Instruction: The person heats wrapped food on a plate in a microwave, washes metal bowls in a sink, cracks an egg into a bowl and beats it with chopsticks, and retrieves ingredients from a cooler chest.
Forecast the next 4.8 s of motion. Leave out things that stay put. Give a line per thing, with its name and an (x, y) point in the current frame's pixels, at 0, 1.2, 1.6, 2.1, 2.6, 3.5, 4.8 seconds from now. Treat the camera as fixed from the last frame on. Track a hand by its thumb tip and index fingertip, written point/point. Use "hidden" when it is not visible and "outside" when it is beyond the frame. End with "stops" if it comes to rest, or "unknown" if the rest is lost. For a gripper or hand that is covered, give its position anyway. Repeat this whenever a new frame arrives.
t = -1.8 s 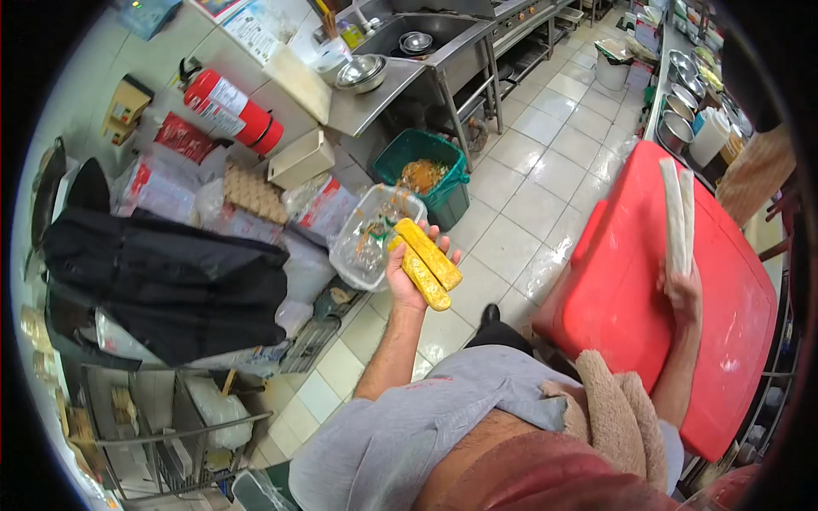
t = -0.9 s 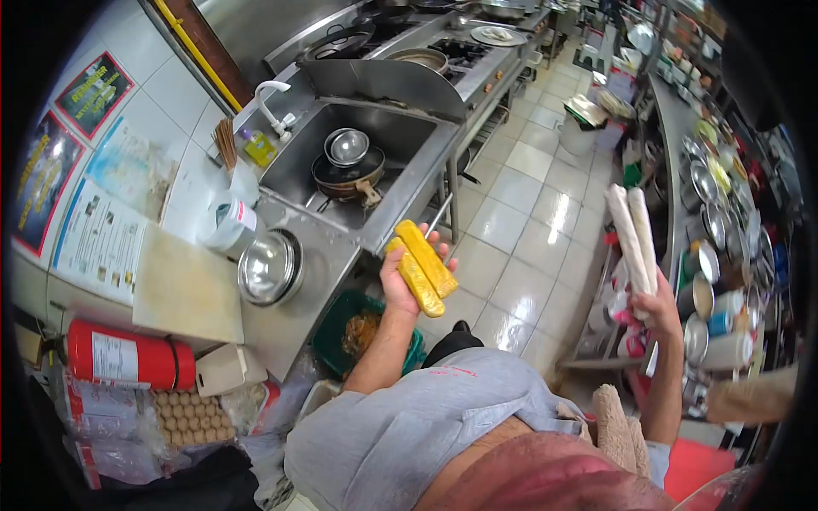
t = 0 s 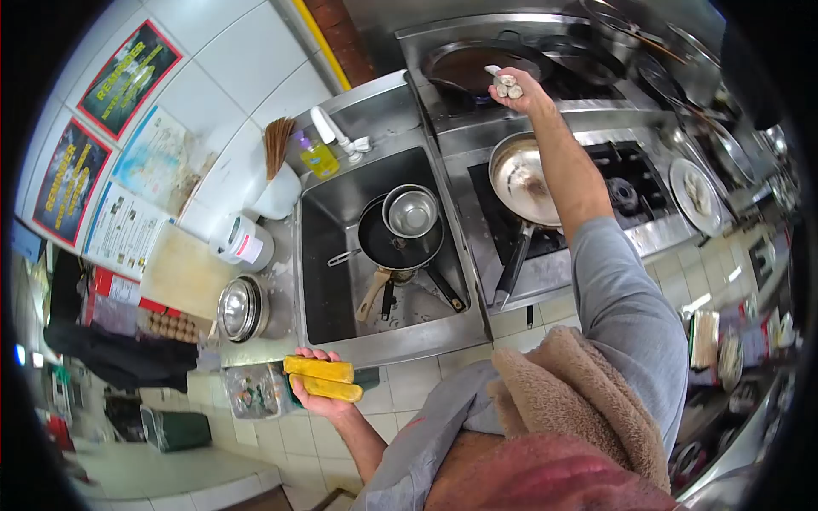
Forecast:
yellow wrapped food roll: (320, 369) (373, 370) (378, 359) (371, 411) (375, 423) (371, 439) (226, 501)
yellow wrapped food roll: (329, 388) (382, 390) (386, 381) (383, 430) (387, 441) (385, 456) (239, 504)
bunch of white spring rolls: (506, 84) (502, 66) (502, 66) (502, 66) (502, 66) (502, 66) hidden
left hand: (296, 378)/(297, 352) (349, 382)/(348, 354) (352, 368)/(354, 338) (349, 426)/(345, 397) (353, 439)/(349, 410) (352, 455)/(346, 428) (226, 501)/(219, 494)
right hand: (496, 70)/(498, 74) (644, 170)/(645, 165) (603, 290)/(598, 294) (577, 272)/(571, 269) (575, 276)/(573, 273) (575, 277)/(570, 273) (231, 477)/(241, 487)

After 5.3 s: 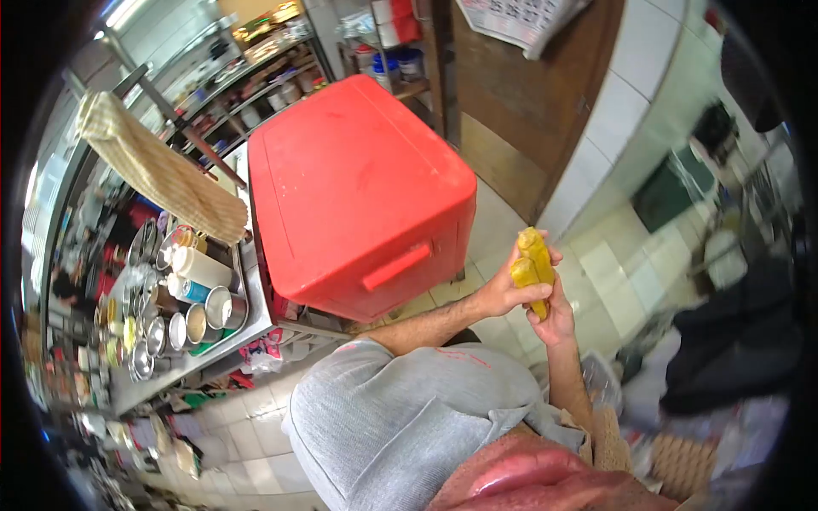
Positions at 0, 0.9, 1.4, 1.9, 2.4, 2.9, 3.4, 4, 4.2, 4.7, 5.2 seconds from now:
yellow wrapped food roll: (538, 259) (510, 99) (431, 64) (379, 60) (298, 74) (255, 97) (194, 135) (153, 187) (143, 202) (105, 255) (116, 288)
yellow wrapped food roll: (529, 284) (520, 102) (438, 67) (387, 60) (304, 74) (262, 95) (199, 133) (157, 183) (146, 199) (106, 252) (119, 283)
round white plate: hidden hidden hidden hidden hidden (122, 303) (122, 303) (122, 303) (122, 303) (122, 293) (122, 285)
left hand: (547, 292)/(544, 233) (471, 126)/(449, 129) (422, 66)/(407, 68) (353, 54)/(343, 58) (287, 78)/(279, 83) (213, 126)/(211, 132) (163, 180)/(163, 183) (126, 277)/(129, 279) (122, 292)/(126, 294) (123, 281)/(125, 283) (119, 278)/(121, 281)
right hand: (559, 285)/(545, 264) (517, 99)/(510, 95) (435, 64)/(428, 62) (384, 58)/(378, 58) (302, 72)/(298, 74) (258, 95)/(255, 97) (196, 132)/(194, 135) (154, 183)/(154, 186) (144, 199)/(143, 203) (105, 253)/(104, 256) (115, 284)/(115, 290)

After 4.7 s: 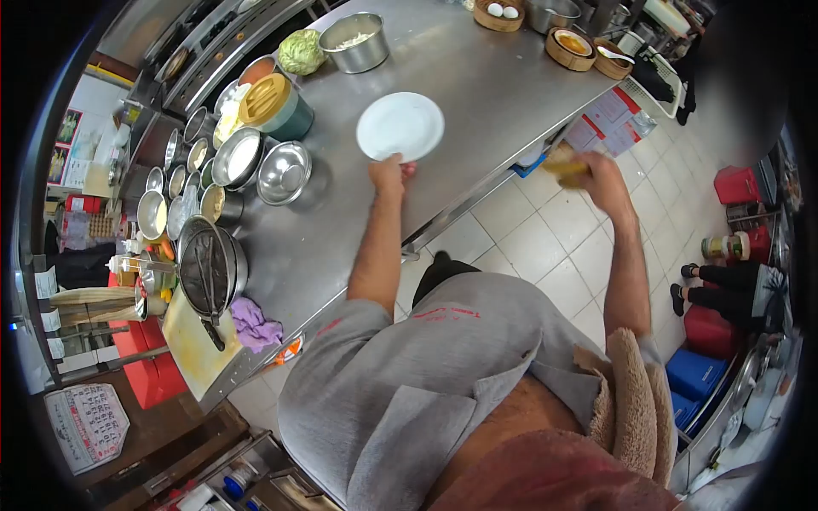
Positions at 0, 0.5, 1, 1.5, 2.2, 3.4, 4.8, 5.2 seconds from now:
yellow wrapped food roll: (564, 166) (440, 117) (445, 108) (443, 110) (443, 110) (443, 110) (441, 111) (439, 124)
yellow wrapped food roll: (574, 181) (446, 136) (451, 131) (450, 136) (447, 145) stops
round white plate: (400, 126) (449, 139) stops
left hand: (399, 153)/(401, 152) (400, 149)/(392, 147) (438, 134)/(438, 122) (450, 141)/(446, 124) (439, 150)/(438, 136) (450, 152)/(447, 138) (438, 117)/(432, 101) (437, 133)/(434, 122)
right hand: (578, 175)/(574, 160) (458, 120)/(459, 112) (474, 132)/(465, 116) (461, 139)/(452, 121) (467, 148)/(459, 136) (467, 149)/(459, 137) (452, 115)/(445, 98) (452, 127)/(444, 118)

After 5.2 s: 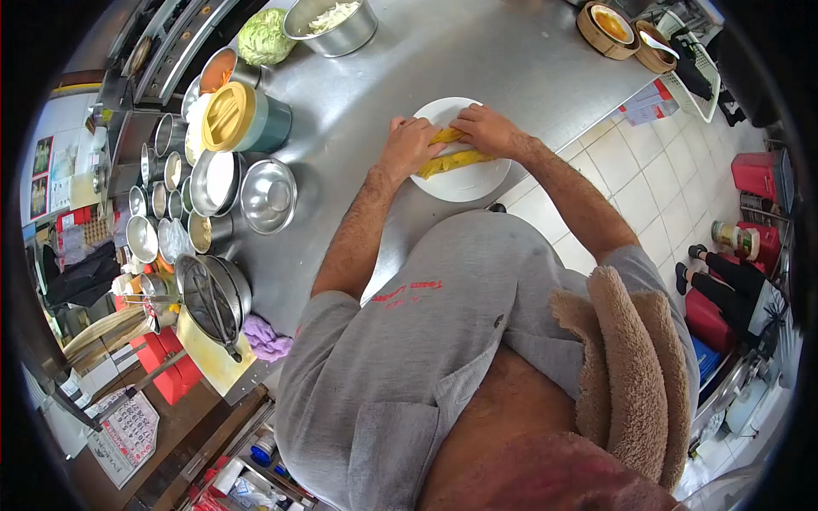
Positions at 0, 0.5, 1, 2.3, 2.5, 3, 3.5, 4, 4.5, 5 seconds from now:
yellow wrapped food roll: (445, 134) (444, 136) (446, 137) (455, 134) (457, 136) (621, 145) (743, 186) (785, 219) hidden hidden
yellow wrapped food roll: (456, 160) (456, 160) (456, 160) (456, 160) (463, 160) (605, 161) (731, 186) (778, 214) (793, 226) hidden
round white plate: (458, 149) (458, 149) (458, 149) (460, 149) (466, 150) (620, 158) (739, 189) (782, 217) hidden hidden
left hand: (442, 148)/(439, 131) (427, 152)/(428, 136) (419, 156)/(421, 138) (419, 153)/(417, 130) (422, 157)/(415, 139) (577, 135)/(581, 115) (733, 156)/(731, 152) (784, 195)/(782, 191) (785, 185)/(781, 182) unknown
right hand: (461, 140)/(451, 126) (474, 136)/(465, 124) (480, 140)/(470, 123) (504, 130)/(501, 114) (506, 155)/(503, 146) (649, 186)/(647, 169) (745, 219)/(746, 213) (781, 238)/(780, 240) (793, 243)/(792, 246) unknown

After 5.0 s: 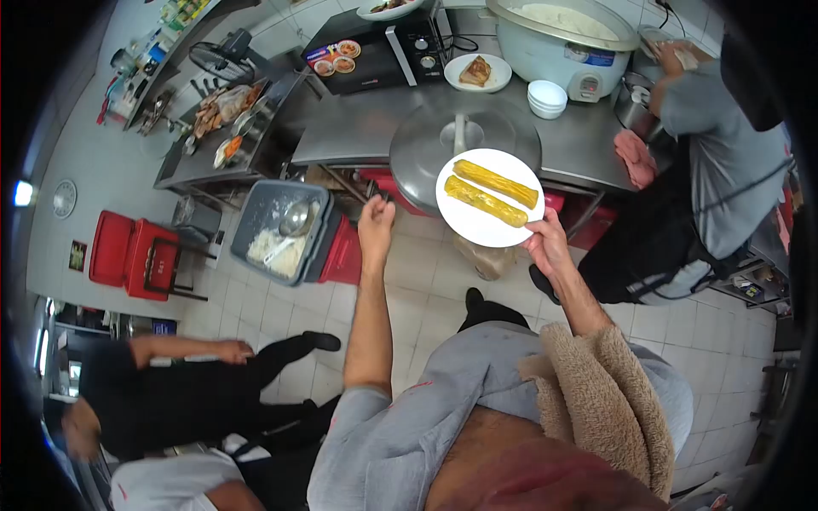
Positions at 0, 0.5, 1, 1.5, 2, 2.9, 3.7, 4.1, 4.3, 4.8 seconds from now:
yellow wrapped food roll: (496, 183) (457, 120) (463, 123) (468, 120) (426, 86) (388, 87) (376, 55) hidden hidden hidden
yellow wrapped food roll: (486, 202) (446, 135) (450, 135) (455, 132) (418, 102) (383, 100) (368, 62) hidden hidden hidden
round white plate: (489, 198) (449, 128) (450, 126) (454, 123) (417, 92) (380, 92) (368, 59) (372, 52) stops
black microwave door: (362, 64) (362, 64) (354, 59) (351, 57) (324, 91) (298, 107) stops
clear plastic microwave cover: hidden hidden hidden hidden (350, 45) (364, 55) (365, 49) (372, 53) stops
left hand: (392, 205)/(380, 197) (388, 66)/(376, 64) (408, 43)/(398, 48) (404, 52)/(389, 56) (344, 108)/(328, 106) (351, 66)/(356, 70) (353, 47)/(357, 48) (356, 60)/(359, 59) (360, 67)/(361, 68) (226, 120)/(232, 119)
right hand: (530, 222)/(531, 206) (471, 149)/(483, 142) (457, 154)/(475, 150) (467, 151)/(484, 147) (438, 110)/(451, 103) (401, 102)/(410, 96) (377, 66)/(387, 63) (381, 59)/(386, 55) (378, 65)/(385, 62) (427, 62)/(442, 67)

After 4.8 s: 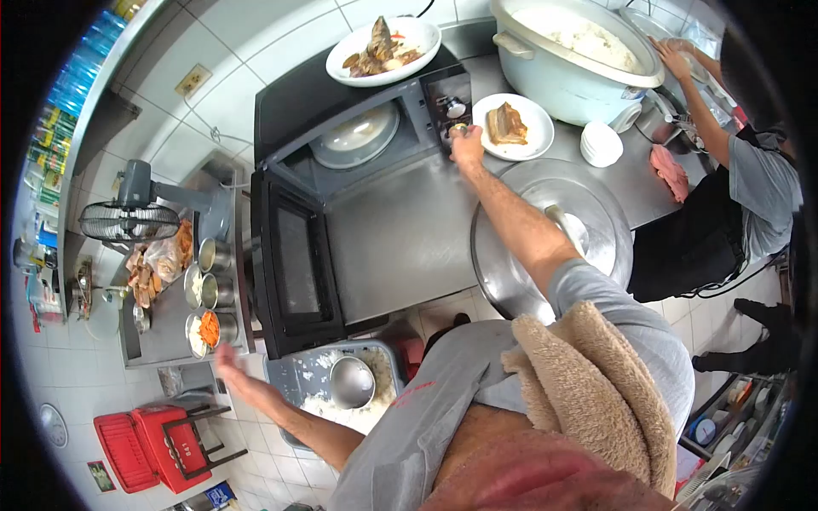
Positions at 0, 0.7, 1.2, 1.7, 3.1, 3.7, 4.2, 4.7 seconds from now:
black microwave door: (294, 262) (355, 167) (355, 157) (360, 153) (360, 153) hidden hidden hidden
microwave timer knob: (459, 130) (458, 131) (458, 128) (453, 127) (696, 266) hidden hidden hidden
left hand: (226, 367)/(225, 350) (444, 160)/(434, 158) (428, 130)/(421, 123) (359, 245)/(349, 235) (714, 352)/(719, 338) (751, 345)/(752, 337) (751, 298)/(748, 291) (735, 256)/(731, 254)
right hand: (451, 129)/(468, 129) (461, 125)/(466, 128) (448, 131)/(467, 130) (458, 123)/(462, 131) (706, 391)/(707, 388) (760, 423)/(762, 409) unknown

